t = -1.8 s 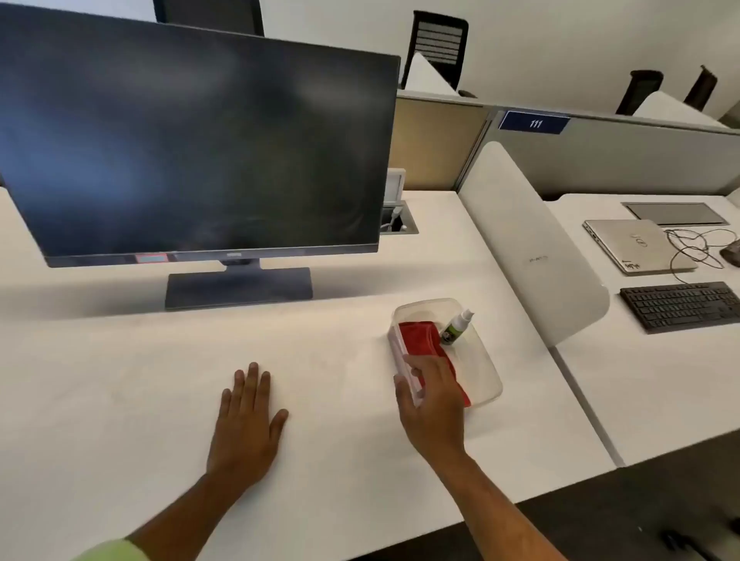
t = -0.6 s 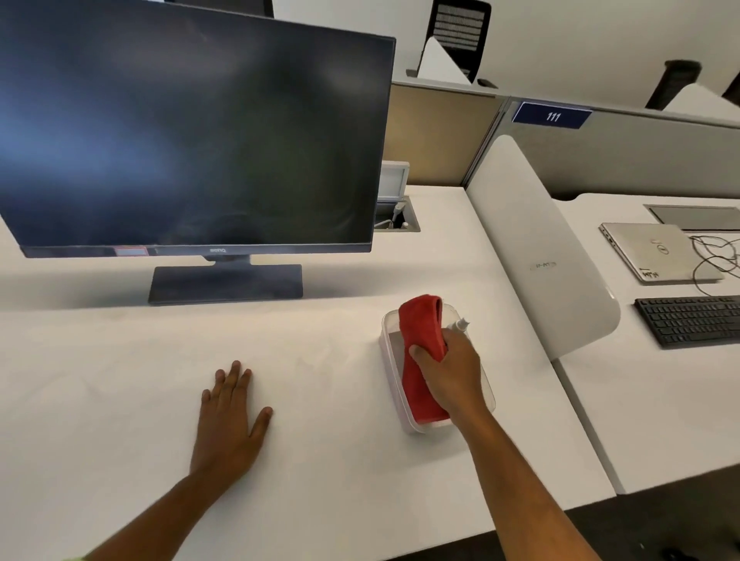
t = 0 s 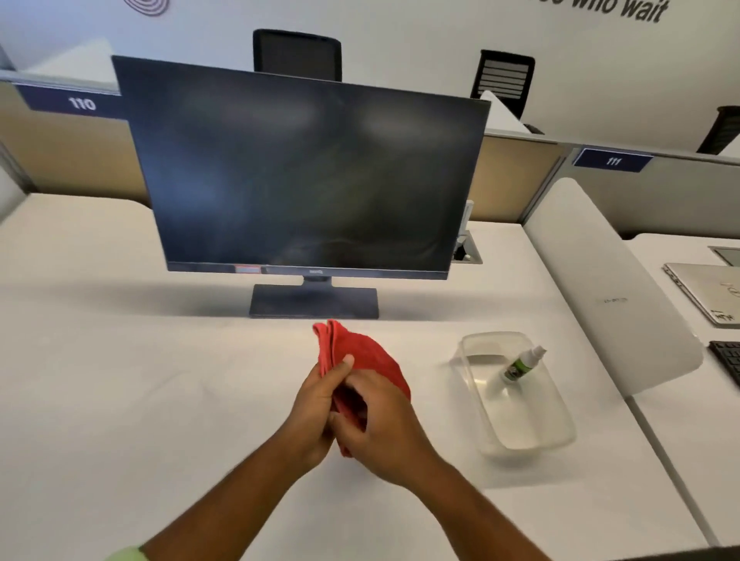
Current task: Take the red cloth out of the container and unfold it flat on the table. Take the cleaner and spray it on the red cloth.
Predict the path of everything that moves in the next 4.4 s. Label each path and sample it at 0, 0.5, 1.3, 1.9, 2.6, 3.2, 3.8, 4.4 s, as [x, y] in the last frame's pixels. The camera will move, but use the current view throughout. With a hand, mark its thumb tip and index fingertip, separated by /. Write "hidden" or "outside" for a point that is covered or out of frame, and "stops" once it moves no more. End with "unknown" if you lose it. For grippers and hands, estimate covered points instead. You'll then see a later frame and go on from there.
red cloth: [363, 364] [313, 406] [323, 420] stops
small white spray bottle: [524, 363] [524, 363] [524, 363] [524, 363] [514, 369] [504, 342] [381, 361] [318, 385]
left hand: [350, 358]/[352, 354] [285, 386]/[305, 389] [310, 437]/[300, 392] [373, 407]/[359, 363] [489, 387]/[467, 342] [490, 364]/[471, 315] [394, 382]/[391, 353] [308, 415]/[304, 384]
right hand: [325, 404]/[329, 374] [362, 372]/[342, 379] [331, 425]/[344, 382] [404, 390]/[413, 364] [538, 349]/[547, 343] [532, 328]/[537, 321] [381, 345]/[389, 324] [299, 367]/[313, 336]

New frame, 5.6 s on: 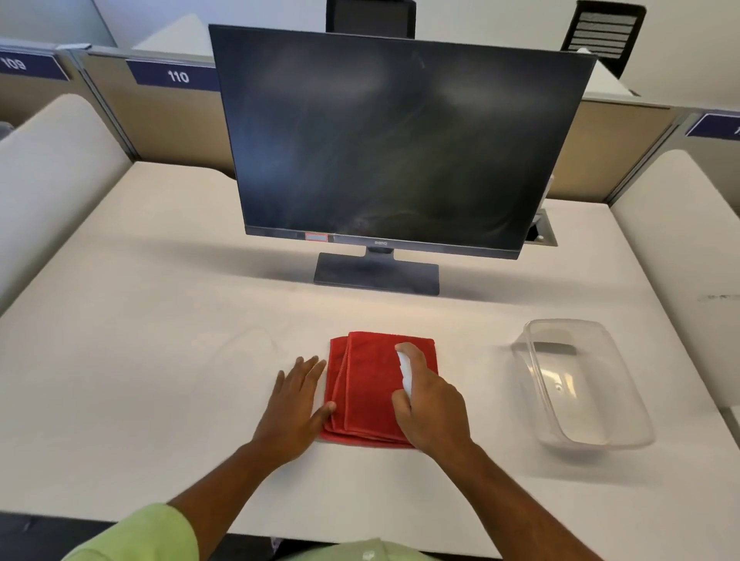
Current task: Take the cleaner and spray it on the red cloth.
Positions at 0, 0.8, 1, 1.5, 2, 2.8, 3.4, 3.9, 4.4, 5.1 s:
small white spray bottle: [406, 372] [374, 377] [368, 367] [398, 357] [438, 366] [398, 428] [400, 434] [453, 425] [415, 383] [464, 394]
left hand: [335, 398]/[322, 360] [322, 415]/[332, 379] [323, 417]/[332, 379] [320, 414]/[332, 379] [321, 416]/[332, 379] stops
right hand: [396, 384]/[401, 342] [367, 385]/[376, 348] [357, 371]/[371, 336] [388, 364]/[399, 329] [429, 375]/[441, 342] [386, 436]/[392, 399] [390, 447]/[391, 406] [438, 439]/[447, 401] [403, 395]/[409, 359] [449, 401]/[471, 359]

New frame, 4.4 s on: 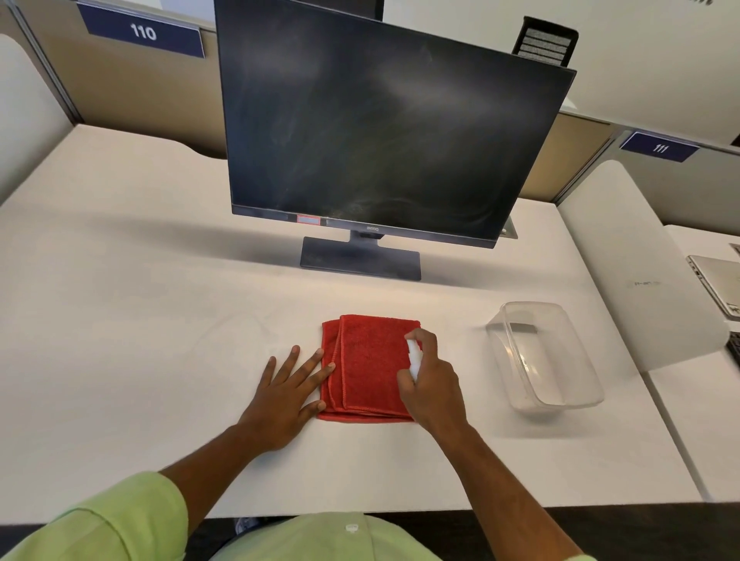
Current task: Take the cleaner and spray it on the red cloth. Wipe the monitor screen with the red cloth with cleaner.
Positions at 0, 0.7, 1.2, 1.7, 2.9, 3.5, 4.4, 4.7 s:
red cloth: [372, 368] [372, 368] [372, 368] [372, 368] [372, 367] [402, 324] [468, 226] [534, 143]
small white spray bottle: [414, 360] [453, 368] [485, 353] stops
left hand: [324, 399]/[329, 360] [322, 400]/[328, 361] [322, 400]/[328, 362] [322, 399]/[329, 361] [376, 343]/[373, 303] [426, 281]/[428, 278] [477, 169]/[494, 198] [457, 76]/[459, 57]
right hand: [404, 371]/[409, 337] [441, 376]/[462, 337] [470, 357]/[498, 326] [467, 359]/[509, 329] [407, 369]/[414, 368] [446, 278]/[439, 266] [471, 236]/[505, 206] [535, 165]/[563, 122]

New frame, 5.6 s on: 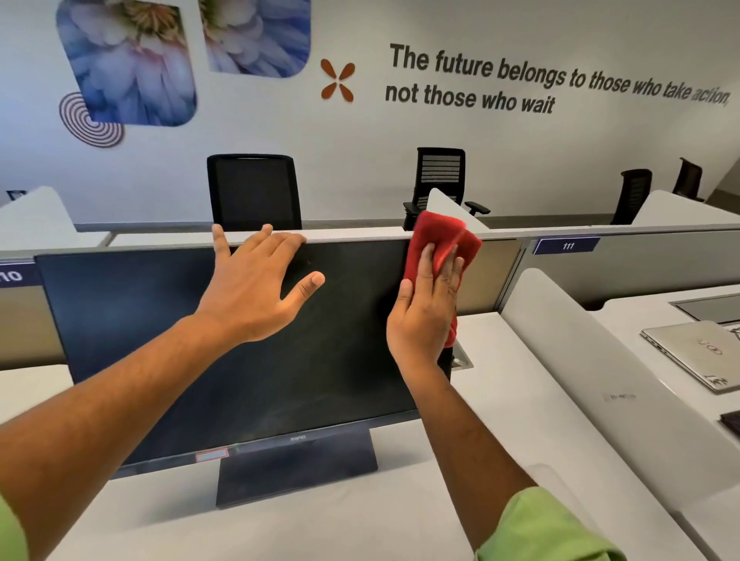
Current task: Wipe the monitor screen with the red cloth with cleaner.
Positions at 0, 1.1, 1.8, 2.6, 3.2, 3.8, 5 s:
red cloth: [437, 257] [405, 250] [347, 308] [412, 308] [392, 331] [330, 376] [436, 271]
left hand: [319, 272]/[301, 237] [317, 271]/[301, 235] [307, 271]/[300, 232] [284, 272]/[300, 230] [278, 273]/[299, 229] stops
right hand: [412, 277]/[437, 248] [389, 278]/[401, 237] [351, 346]/[332, 307] [400, 342]/[410, 302] [396, 365]/[393, 327] [349, 401]/[330, 376] [443, 307]/[434, 270]

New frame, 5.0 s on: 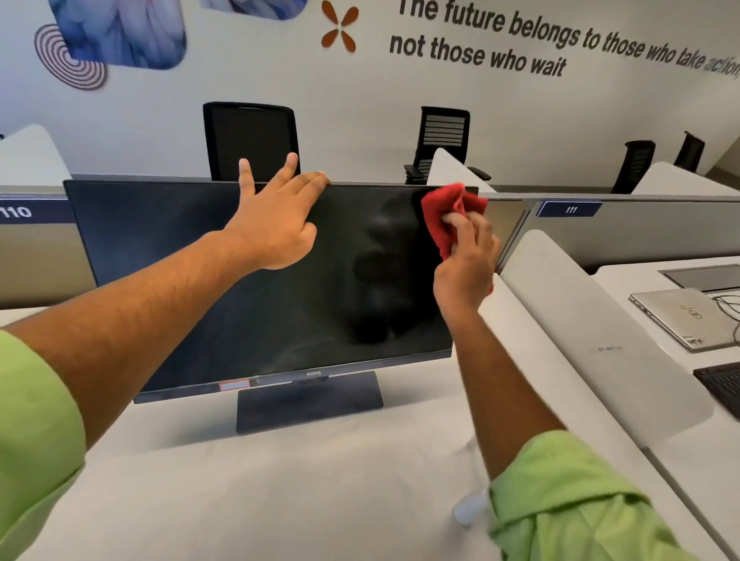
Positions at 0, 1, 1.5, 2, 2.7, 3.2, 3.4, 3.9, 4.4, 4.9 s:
red cloth: [451, 220] [374, 347] [389, 352] [416, 347] [415, 352] [391, 362] [400, 364] [413, 356] [429, 309] [438, 217]
right hand: [455, 256]/[450, 218] [368, 356]/[385, 330] [400, 343]/[422, 332] [438, 340]/[454, 336] [438, 346]/[451, 342] [415, 354]/[428, 350] [424, 356]/[438, 346] [436, 352]/[451, 344] [449, 301]/[468, 286] [437, 227]/[451, 193]

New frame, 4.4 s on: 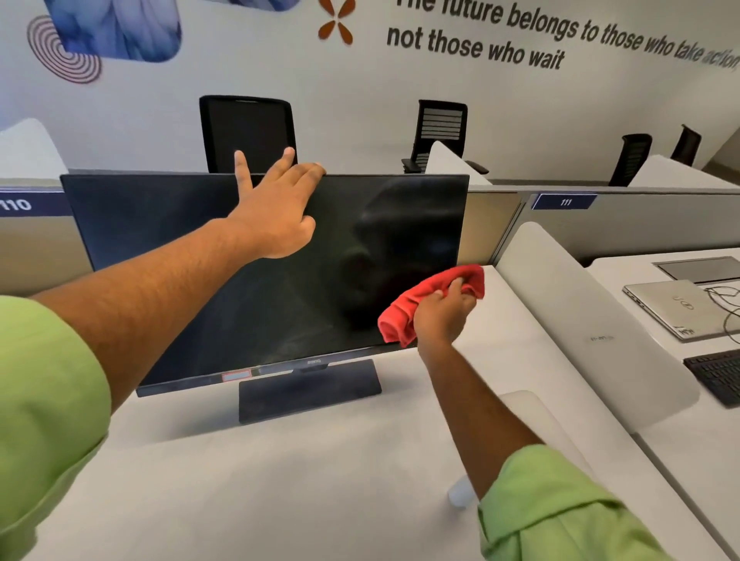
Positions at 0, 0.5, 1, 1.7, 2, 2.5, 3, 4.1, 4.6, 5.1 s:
red cloth: [425, 298] [433, 207] [394, 201] [323, 300] [364, 271] [322, 342] [398, 290] [412, 334] [297, 353] [286, 355]
right hand: [445, 290]/[463, 276] [432, 217]/[446, 184] [392, 220]/[393, 183] [333, 313]/[305, 299] [373, 281]/[354, 266] [330, 351]/[302, 345] [398, 317]/[395, 289] [401, 352]/[409, 329] [299, 377]/[298, 352] [278, 381]/[284, 357]

